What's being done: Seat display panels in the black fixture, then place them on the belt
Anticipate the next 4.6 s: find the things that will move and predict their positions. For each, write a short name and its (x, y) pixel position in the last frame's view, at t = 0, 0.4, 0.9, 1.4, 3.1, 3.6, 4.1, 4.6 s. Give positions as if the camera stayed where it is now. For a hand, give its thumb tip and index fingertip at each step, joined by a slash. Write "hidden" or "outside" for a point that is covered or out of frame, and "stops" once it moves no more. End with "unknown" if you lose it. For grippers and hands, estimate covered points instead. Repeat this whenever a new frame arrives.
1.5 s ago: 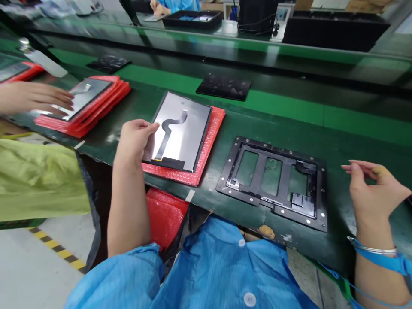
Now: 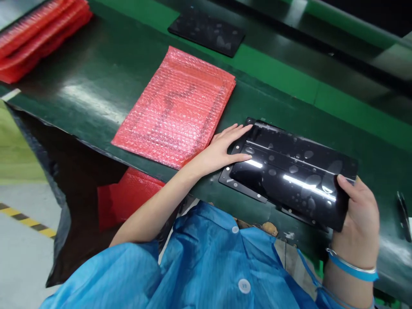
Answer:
display panel with ribbon cable: (293, 174) (284, 173) (288, 175) (286, 171) (300, 168) (305, 171) (314, 170) (368, 168)
right hand: (335, 176)/(337, 172) (332, 177)/(336, 174) (332, 177)/(338, 175) (332, 176)/(337, 174) (335, 154)/(343, 169) (318, 156)/(334, 165) (336, 152)/(339, 159) (373, 147)/(349, 169)

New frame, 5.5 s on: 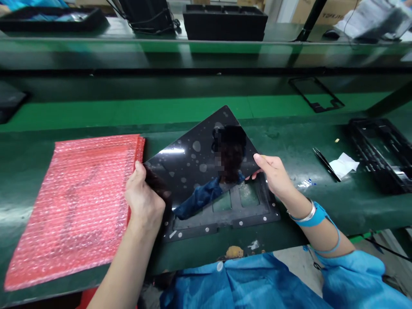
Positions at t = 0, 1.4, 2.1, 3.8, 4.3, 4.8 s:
display panel with ribbon cable: (205, 166) (191, 92) (112, 136) stops
red bubble wrap sleeve: (79, 208) (79, 208) (79, 208) outside outside outside
thin black plastic frame: (315, 94) (315, 94) (282, 91) (221, 201) stops
left hand: (138, 159)/(149, 164) (161, 162)/(175, 158) (176, 162)/(190, 168) (12, 274)/(6, 290) unknown
right hand: (253, 155)/(253, 174) (237, 106)/(243, 113) (278, 110)/(280, 103) (262, 166)/(260, 163) (267, 164)/(265, 158) (267, 165)/(265, 160)

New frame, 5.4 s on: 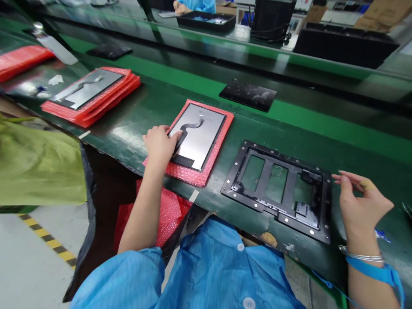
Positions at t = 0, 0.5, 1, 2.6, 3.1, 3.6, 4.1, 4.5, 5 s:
display panel with ribbon cable: (196, 136) (222, 135) hidden (291, 186) (291, 186) (290, 186) (290, 187) (288, 185) (278, 181)
left hand: (180, 133)/(173, 133) (207, 145)/(199, 127) (257, 156)/(260, 130) (248, 176)/(247, 150) (248, 177)/(249, 152) (247, 178)/(255, 162) (246, 178)/(255, 162) (248, 181)/(254, 163) (265, 190)/(275, 175)
right hand: (342, 179)/(338, 174) (324, 185)/(329, 170) unknown

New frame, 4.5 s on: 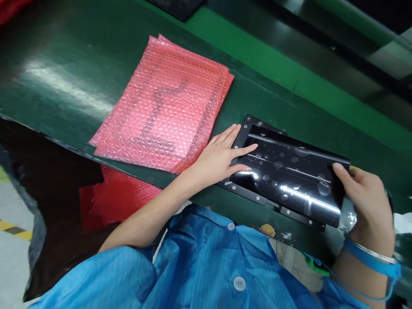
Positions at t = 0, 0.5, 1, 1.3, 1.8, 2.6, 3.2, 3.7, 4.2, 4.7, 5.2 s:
display panel with ribbon cable: (291, 174) (297, 172) (291, 170) (296, 171) (313, 171) (292, 137) (294, 133) (355, 118) (354, 62) (341, 63) (316, 61)
thin black plastic frame: hidden outside outside outside outside outside outside outside outside outside (411, 96)
left hand: (248, 170)/(256, 147) (268, 180)/(281, 164) (306, 220)/(309, 201) (303, 176)/(311, 165) (313, 143)/(319, 129) (252, 82)/(252, 99) (249, 80)/(252, 99) (294, 141)/(281, 137) (275, 110)/(270, 103) (278, 109)/(274, 108) (273, 105)/(277, 113)
right hand: (329, 165)/(333, 179) (332, 153)/(342, 173) (316, 156)/(333, 168) (336, 151)/(331, 167) (369, 150)/(344, 171) (382, 158)/(348, 178) (363, 159)/(335, 163) (364, 155)/(343, 161) (375, 104)/(368, 111) (354, 90)/(352, 93) (359, 118)/(368, 112)

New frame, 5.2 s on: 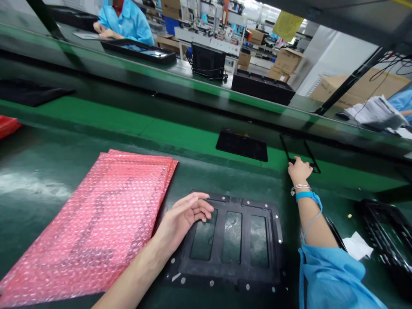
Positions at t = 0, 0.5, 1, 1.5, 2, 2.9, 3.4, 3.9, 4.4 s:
display panel with ribbon cable: hidden hidden hidden (126, 205) (126, 205) (132, 203) (152, 206) (180, 209) (272, 218)
red bubble wrap sleeve: (93, 227) (93, 227) (107, 226) (11, 297) outside outside stops
thin black plastic frame: (299, 153) (255, 190) (231, 248) (234, 251) stops
left hand: (199, 197)/(208, 197) (167, 199)/(170, 189) (122, 216)/(114, 211) outside (107, 277)/(104, 278) (106, 210)/(86, 215) unknown
right hand: (289, 164)/(293, 157) (280, 217)/(275, 198) (273, 280)/(258, 263) (291, 218)/(287, 211) (299, 220)/(296, 213) (299, 217)/(296, 216) unknown

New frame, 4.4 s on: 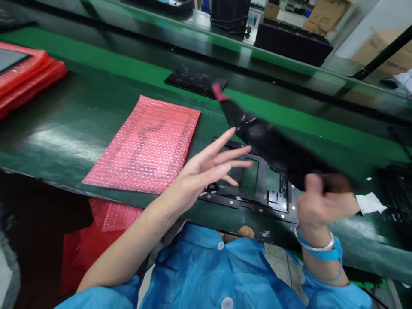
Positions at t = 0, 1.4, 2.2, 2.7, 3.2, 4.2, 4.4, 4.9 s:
display panel with ribbon cable: (286, 154) (265, 182) (264, 182) (262, 181) (251, 179) (243, 174) (243, 176) (248, 174)
left hand: (234, 166)/(239, 135) (220, 181)/(220, 153) (219, 182)/(224, 162) (222, 185)/(224, 163) (233, 190)/(239, 169) (261, 162)/(261, 150) (262, 154)/(261, 147) (226, 127)/(222, 135)
right hand: (306, 170)/(305, 162) (284, 171)/(290, 169) (281, 171)/(288, 170) (283, 170)/(290, 177) (291, 161)/(298, 174) (298, 156)/(298, 167) (299, 153)/(296, 162) (312, 152)/(300, 167)

